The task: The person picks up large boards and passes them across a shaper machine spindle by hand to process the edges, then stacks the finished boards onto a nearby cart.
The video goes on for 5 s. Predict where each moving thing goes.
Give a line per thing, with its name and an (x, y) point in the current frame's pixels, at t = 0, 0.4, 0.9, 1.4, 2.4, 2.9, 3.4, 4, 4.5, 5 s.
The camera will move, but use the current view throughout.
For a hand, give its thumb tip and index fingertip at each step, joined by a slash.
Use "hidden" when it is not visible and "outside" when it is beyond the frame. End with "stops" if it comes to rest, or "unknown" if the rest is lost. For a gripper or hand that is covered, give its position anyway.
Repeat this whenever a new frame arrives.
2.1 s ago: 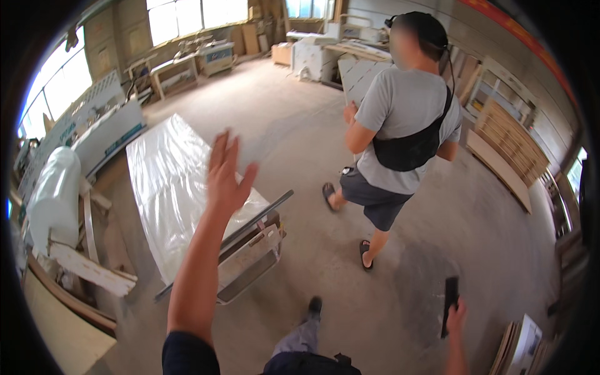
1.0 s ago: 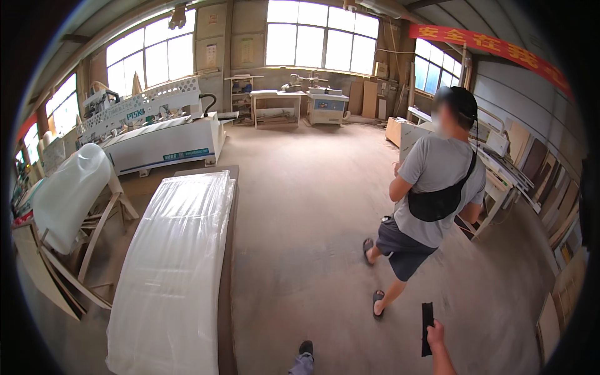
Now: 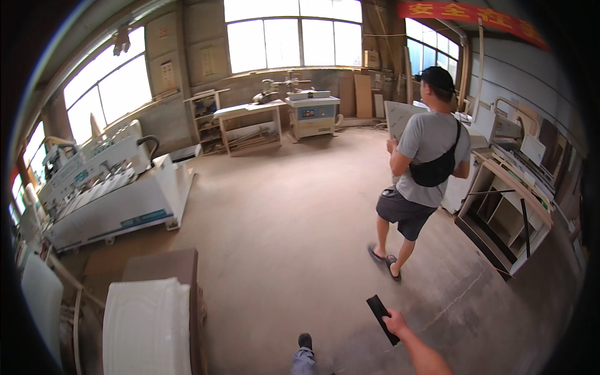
black metal profile strip: (382, 319) (387, 339) (364, 214) (400, 215) (448, 149) hidden hidden hidden hidden hidden
left hand: outside (265, 267)/(264, 271) (283, 249)/(280, 253) (323, 178)/(321, 181) (368, 137)/(366, 140) (373, 163)/(373, 165) (361, 151)/(359, 154) (344, 160)/(344, 162) (331, 141)/(331, 143) (319, 128)/(318, 131)
right hand: (382, 321)/(381, 316) (387, 341)/(387, 343) (360, 214)/(367, 214) (399, 214)/(399, 223) (445, 152)/(449, 150) (444, 151)/(449, 150) (392, 137)/(392, 135) (366, 133)/(366, 133) (353, 122)/(353, 122) (352, 121)/(352, 122)

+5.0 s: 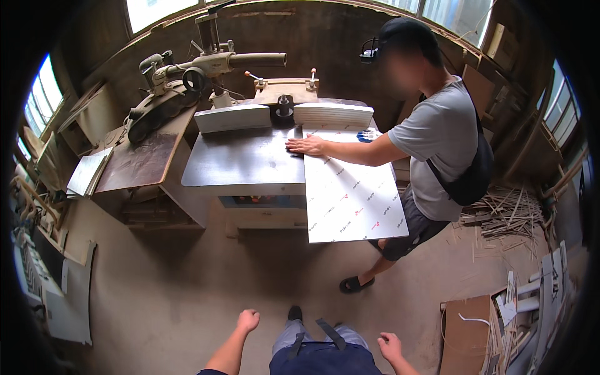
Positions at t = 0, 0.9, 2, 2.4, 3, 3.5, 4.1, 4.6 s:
left hand: (258, 315)/(257, 314) (294, 333)/(293, 334) (297, 334)/(295, 334) (297, 334)/(295, 335) (302, 332)/(299, 333) (309, 328)/(305, 330) unknown
right hand: (379, 340)/(382, 334) (392, 296)/(391, 291) (395, 295)/(395, 291) (395, 292)/(394, 288) (398, 286)/(398, 283) (403, 282)/(402, 278) (408, 278)/(407, 275) (412, 276)/(411, 272)

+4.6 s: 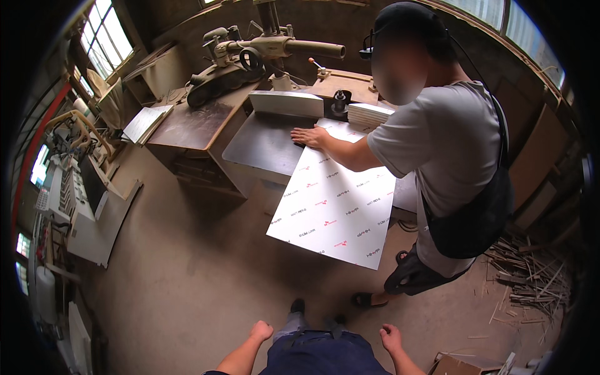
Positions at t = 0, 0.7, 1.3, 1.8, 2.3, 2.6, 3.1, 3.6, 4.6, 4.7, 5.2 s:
left hand: (269, 327)/(269, 327) (269, 329)/(269, 329) (266, 328)/(265, 328) (270, 329)/(267, 329) (257, 331)/(255, 330) (255, 331)/(253, 329) (248, 344)/(245, 342) (224, 325)/(223, 324) (207, 309)/(206, 308) stops
right hand: (381, 331)/(384, 326) (381, 330)/(384, 325) (378, 332)/(382, 327) (383, 330)/(386, 325) (370, 349)/(374, 344) (367, 364)/(372, 360) (355, 368)/(359, 365) (325, 354)/(331, 351) (297, 350)/(304, 347) stops

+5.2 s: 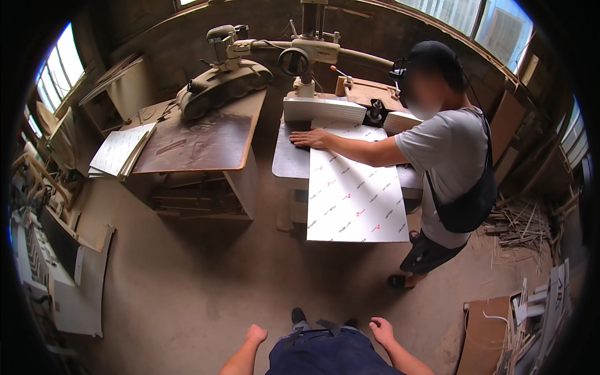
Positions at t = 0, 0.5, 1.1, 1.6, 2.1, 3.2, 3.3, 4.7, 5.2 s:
white board with printed film: (354, 181) (354, 181) (354, 181) (354, 181) (354, 181) (341, 198) (343, 199) (307, 202) (369, 282)
left hand: (263, 331)/(258, 331) (260, 331)/(256, 332) (259, 333)/(255, 333) (257, 332)/(253, 332) (256, 300)/(255, 301) (294, 202)/(295, 210) (301, 201)/(302, 207) (280, 198)/(272, 197) (381, 288)/(375, 284)
right hand: (371, 324)/(373, 320) (368, 325)/(370, 320) (366, 327)/(368, 322) (364, 326)/(367, 321) (385, 311)/(387, 307) (395, 224)/(395, 225) (393, 221)/(393, 222) (370, 232)/(370, 232) (389, 286)/(392, 278)

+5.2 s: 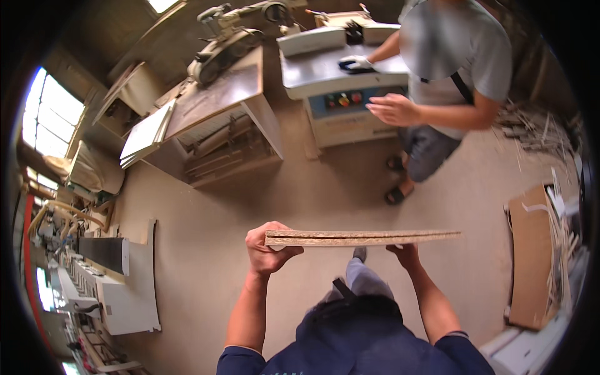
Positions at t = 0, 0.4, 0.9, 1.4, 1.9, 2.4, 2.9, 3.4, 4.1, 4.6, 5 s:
white board with printed film: (352, 240) (387, 318) (446, 361) outside hidden hidden hidden hidden hidden hidden hidden
left hand: (300, 246)/(289, 239) (352, 341)/(342, 337) outside/(426, 373) outside unknown
right hand: (386, 250)/(391, 240) (408, 298)/(411, 299) outside/(464, 374) unknown

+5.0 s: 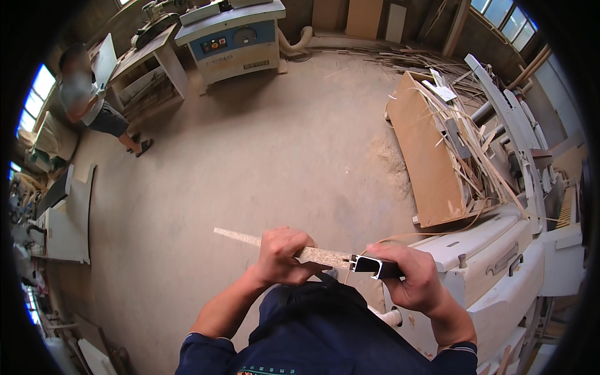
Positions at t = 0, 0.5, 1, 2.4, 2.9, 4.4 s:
black metal profile strip: (379, 267) (375, 263) (456, 233) hidden hidden hidden
white board with printed film: (302, 253) (303, 254) (340, 251) (313, 104) (278, 38) (269, 26)
left hand: (325, 260)/(308, 254) (325, 260)/(310, 253) (311, 253)/(299, 245) (283, 55)/(271, 50) outside (244, 31)/(244, 38)
right hand: (379, 268)/(380, 250) (377, 267)/(375, 251) (441, 247)/(450, 232) (344, 138)/(346, 129) (305, 81)/(302, 78) (292, 21)/(292, 25)

